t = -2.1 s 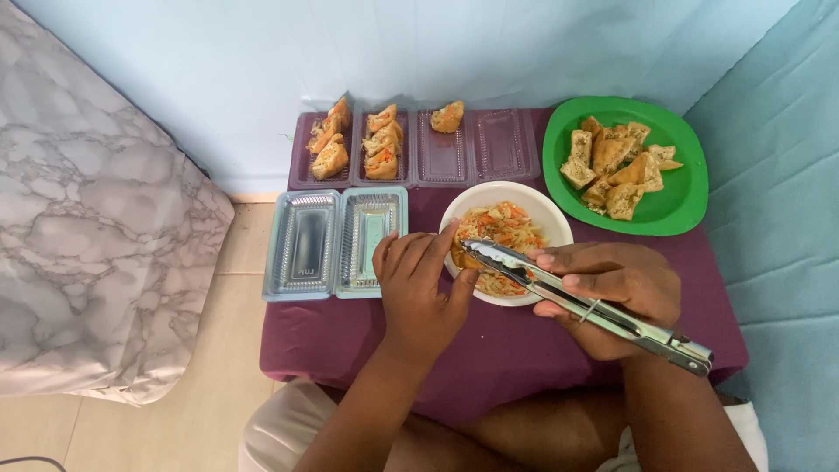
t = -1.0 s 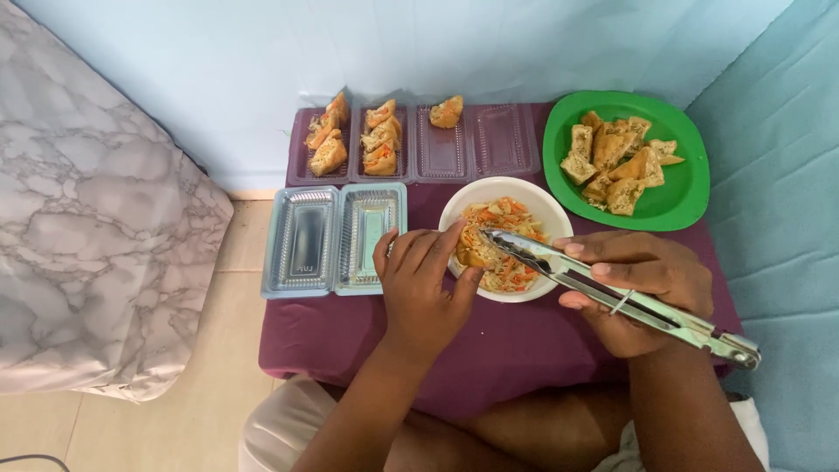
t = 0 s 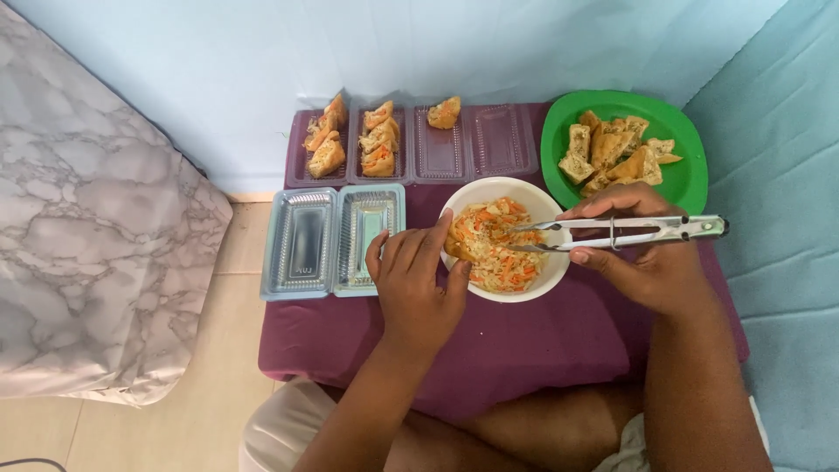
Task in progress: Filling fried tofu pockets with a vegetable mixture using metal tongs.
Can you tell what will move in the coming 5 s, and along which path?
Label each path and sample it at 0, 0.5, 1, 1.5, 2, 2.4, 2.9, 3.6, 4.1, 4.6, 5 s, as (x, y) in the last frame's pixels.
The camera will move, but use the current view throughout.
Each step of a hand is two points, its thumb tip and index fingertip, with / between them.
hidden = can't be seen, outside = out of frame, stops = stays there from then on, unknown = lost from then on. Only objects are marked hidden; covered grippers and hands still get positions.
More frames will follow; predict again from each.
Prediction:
metal tongs: (610, 232) (575, 225) (629, 203) (614, 225) (606, 268) (607, 297) (635, 259) (612, 223) (597, 231) (591, 232) (628, 216)
right hand: (574, 259)/(595, 211) (540, 244)/(556, 219) (612, 214)/(639, 190) (587, 244)/(623, 209) (558, 283)/(584, 258) (552, 294)/(583, 287) (578, 276)/(608, 246) (574, 247)/(592, 209) (581, 242)/(591, 216) (568, 256)/(570, 218) (612, 232)/(620, 194)

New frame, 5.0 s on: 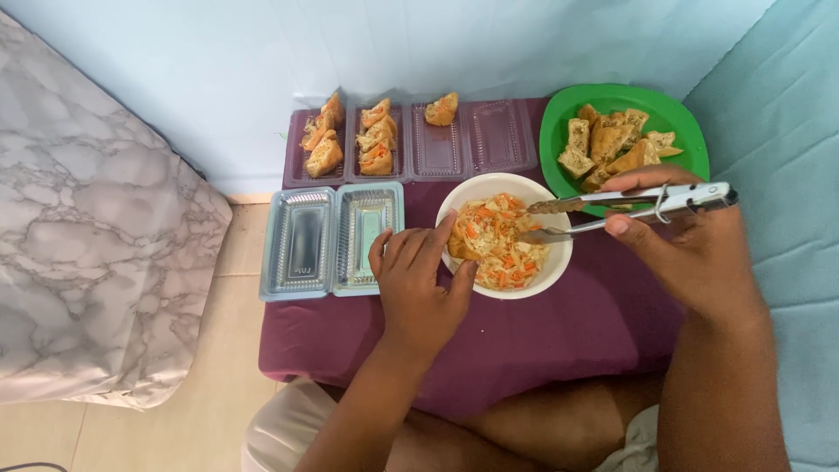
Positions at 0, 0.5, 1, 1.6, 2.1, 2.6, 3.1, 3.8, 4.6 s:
metal tongs: (627, 210) (577, 207) (574, 212) (618, 214) (593, 251) (598, 245) (612, 242) (602, 272) (605, 290)
right hand: (610, 226)/(619, 189) (584, 195)/(581, 190) (579, 207)/(578, 198) (615, 214)/(633, 201) (567, 258)/(592, 237) (585, 238)/(605, 224) (619, 238)/(636, 229) (575, 275)/(607, 265) (568, 298)/(597, 281)

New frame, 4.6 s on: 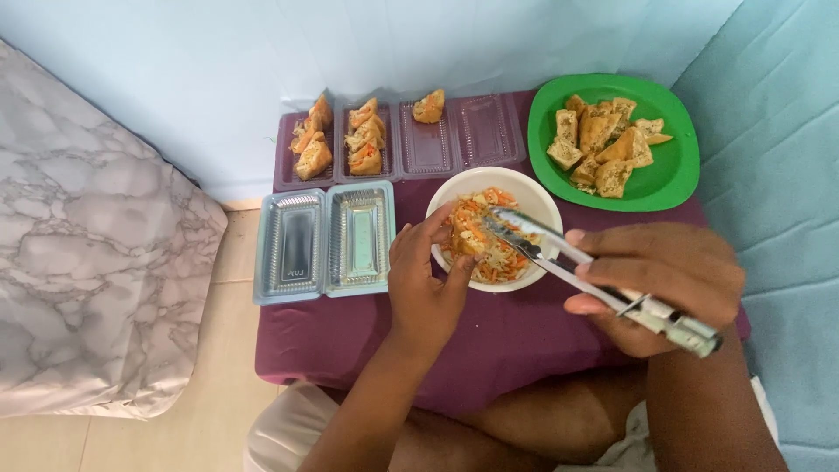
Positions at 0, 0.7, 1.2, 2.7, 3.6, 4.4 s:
metal tongs: (596, 279) (568, 226) (624, 201) (562, 289) (565, 292) (584, 265)
left hand: (472, 262)/(448, 207) (463, 260)/(439, 211) (464, 264)/(441, 213) (472, 264)/(442, 225) (473, 264)/(448, 241) (469, 267)/(437, 219)
right hand: (560, 289)/(588, 271) (558, 243)/(556, 217) (628, 204)/(647, 186) (535, 298)/(553, 286) (537, 310)/(552, 290) (547, 284)/(575, 252)

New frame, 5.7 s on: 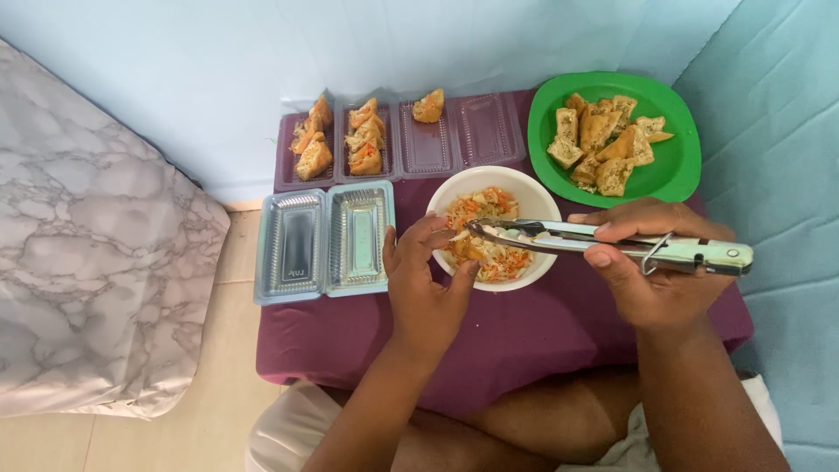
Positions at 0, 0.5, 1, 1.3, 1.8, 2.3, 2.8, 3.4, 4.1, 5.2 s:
metal tongs: (606, 243) (600, 241) (631, 229) (626, 245) (628, 237) (628, 248) (561, 304) (621, 240) (558, 235) (571, 231)
left hand: (474, 263)/(450, 236) (473, 266)/(447, 226) (474, 267)/(450, 223) (473, 268)/(450, 223) (472, 264)/(454, 226) (473, 263)/(451, 214) (473, 266)/(456, 220) (461, 259)/(437, 214) (452, 252)/(431, 211) (460, 258)/(431, 216)
right hand: (587, 248)/(614, 234) (579, 249)/(606, 229) (611, 236)/(647, 216) (603, 259)/(631, 230) (614, 244)/(642, 227) (589, 251)/(625, 243) (532, 315)/(549, 303) (593, 266)/(612, 230) (538, 248)/(551, 231) (555, 249)/(566, 219)

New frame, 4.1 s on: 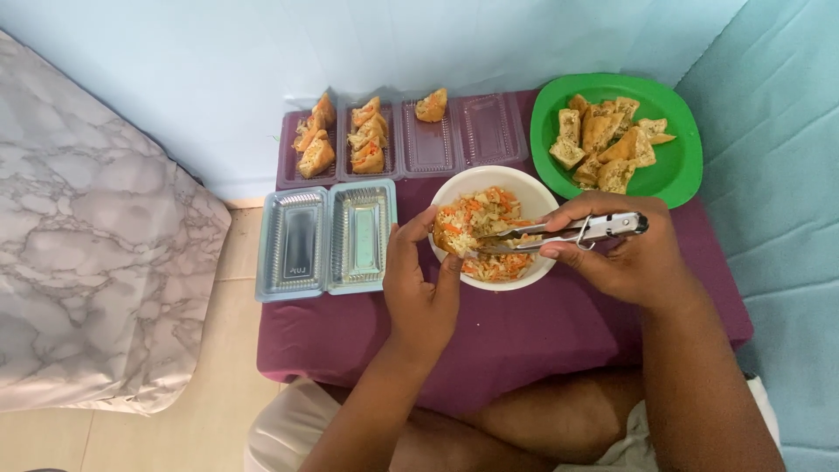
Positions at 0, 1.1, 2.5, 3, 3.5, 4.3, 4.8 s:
metal tongs: (561, 235) (574, 230) (636, 224) (613, 256) (590, 276) stops
left hand: (455, 250)/(435, 209) (463, 256)/(434, 214) (478, 263)/(460, 217) (481, 261)/(460, 215) (481, 262)/(461, 217) (471, 264)/(461, 217) (474, 266)/(462, 217)
right hand: (541, 247)/(554, 230) (557, 249)/(570, 219) (644, 240)/(671, 208) (580, 270)/(615, 251) (558, 293)/(590, 276) (560, 301)/(590, 282) (559, 299)/(584, 281)

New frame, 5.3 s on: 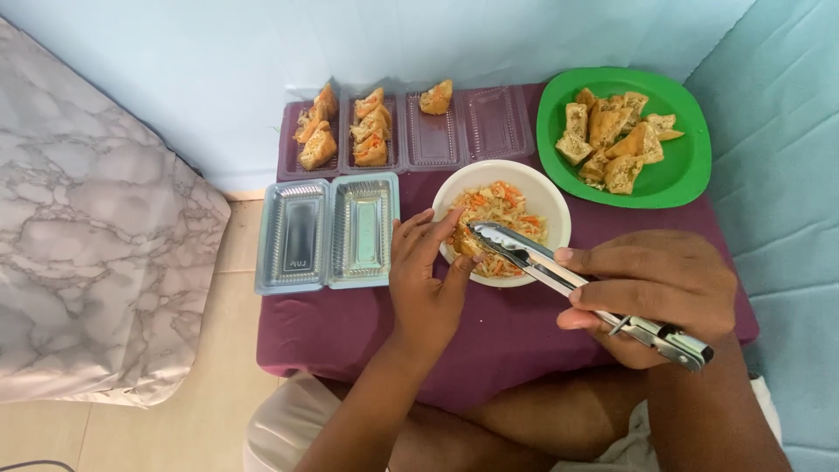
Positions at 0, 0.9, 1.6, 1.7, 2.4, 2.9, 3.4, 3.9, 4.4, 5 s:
metal tongs: (585, 291) (622, 276) (612, 259) (615, 259) (653, 253) (574, 306) (631, 275) (583, 291) (594, 279) (563, 296)
right hand: (554, 313)/(576, 294) (585, 295)/(618, 279) (578, 282)/(612, 261) (584, 272)/(618, 263) (633, 281)/(669, 249) (546, 324)/(563, 313) (597, 290)/(633, 275) (552, 311)/(572, 290) (562, 270)/(591, 271) (538, 311)/(559, 298)

